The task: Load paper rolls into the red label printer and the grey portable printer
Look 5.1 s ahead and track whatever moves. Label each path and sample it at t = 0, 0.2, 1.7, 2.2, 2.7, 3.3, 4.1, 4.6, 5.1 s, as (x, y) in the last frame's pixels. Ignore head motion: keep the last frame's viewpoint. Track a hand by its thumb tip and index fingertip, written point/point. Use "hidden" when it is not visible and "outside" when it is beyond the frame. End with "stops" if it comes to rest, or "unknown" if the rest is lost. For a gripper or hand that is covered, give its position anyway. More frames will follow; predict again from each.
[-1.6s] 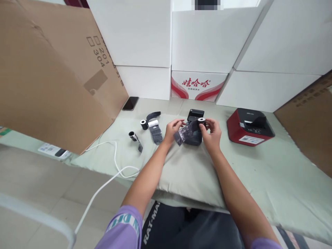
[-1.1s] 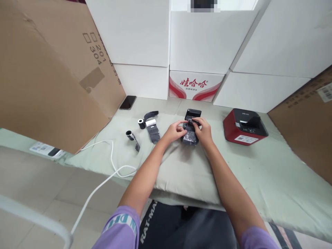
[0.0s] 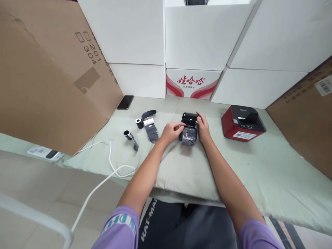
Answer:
grey portable printer: (189, 131) (188, 131) (188, 131) hidden hidden (214, 117) stops
red label printer: (243, 123) (243, 123) (243, 123) (243, 123) (243, 123) (243, 124) (224, 139) (194, 138) (193, 138)
left hand: (183, 127)/(185, 126) (179, 121)/(180, 120) (182, 125)/(182, 122) (183, 127)/(185, 124) (183, 128)/(185, 124) (215, 123)/(213, 120) (207, 139)/(205, 129) (181, 138)/(181, 130) (180, 138)/(180, 130)
right hand: (196, 118)/(195, 114) (192, 124)/(191, 119) (180, 139)/(189, 128) unknown

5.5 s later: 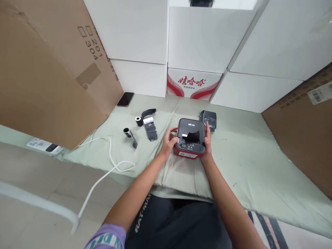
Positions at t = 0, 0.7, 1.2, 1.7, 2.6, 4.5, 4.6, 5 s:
slim black and white paper roll: hidden hidden hidden (190, 135) (190, 135) (123, 103) (122, 109) (125, 120)
left hand: (177, 138)/(178, 129) (177, 138)/(177, 125) (178, 138)/(176, 123) (178, 138)/(177, 124) (179, 137)/(179, 124) (126, 106)/(121, 98) (125, 112)/(119, 107) (131, 121)/(121, 119)
right hand: (205, 137)/(207, 123) (203, 136)/(204, 123) (204, 136)/(204, 123) (208, 133)/(204, 122) (238, 126)/(235, 125) (225, 125)/(220, 125) stops

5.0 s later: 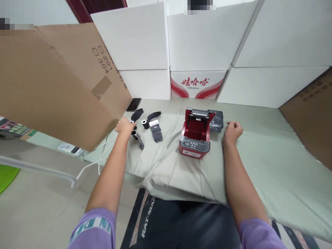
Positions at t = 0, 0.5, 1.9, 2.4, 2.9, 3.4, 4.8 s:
black paper roll with white core: (145, 124) (146, 123) (190, 123) (190, 122) (194, 130) (195, 135) hidden
left hand: (138, 125)/(130, 123) (148, 124)/(148, 118) (193, 123)/(188, 114) (190, 123)/(190, 115) (197, 130)/(200, 127) (199, 136)/(198, 138) (194, 143)/(197, 140)

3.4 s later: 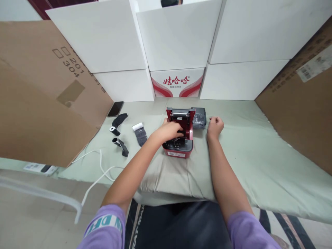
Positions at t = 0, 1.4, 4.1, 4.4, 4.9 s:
grey portable printer: (199, 117) (199, 117) hidden (177, 141) (178, 143)
red label printer: (179, 137) (179, 137) (226, 116) stops
left hand: (182, 135)/(182, 137) (177, 143)/(180, 140) (181, 143)/(184, 125) (168, 159)/(172, 138) (168, 135)/(173, 124)

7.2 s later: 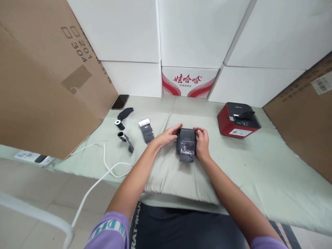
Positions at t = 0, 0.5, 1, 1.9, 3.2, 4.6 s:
left hand: (179, 139)/(184, 124) (179, 139)/(184, 124) (178, 138)/(177, 138) (176, 138)/(177, 137) (169, 140)/(179, 136) (169, 138)/(178, 136)
right hand: (199, 130)/(196, 129) (199, 130)/(196, 129) (198, 130)/(196, 130) (199, 130)/(196, 130) (203, 131)/(201, 130) (190, 136)/(187, 132)

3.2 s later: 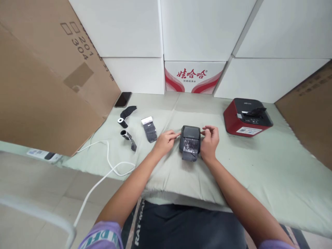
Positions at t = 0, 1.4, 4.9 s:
black paper roll with scuffed tail: hidden (191, 131) (139, 116)
slim black and white paper roll: (122, 122) (122, 122) (194, 119)
right hand: (208, 129)/(205, 128) (194, 135)/(191, 130) (196, 120)/(196, 119)

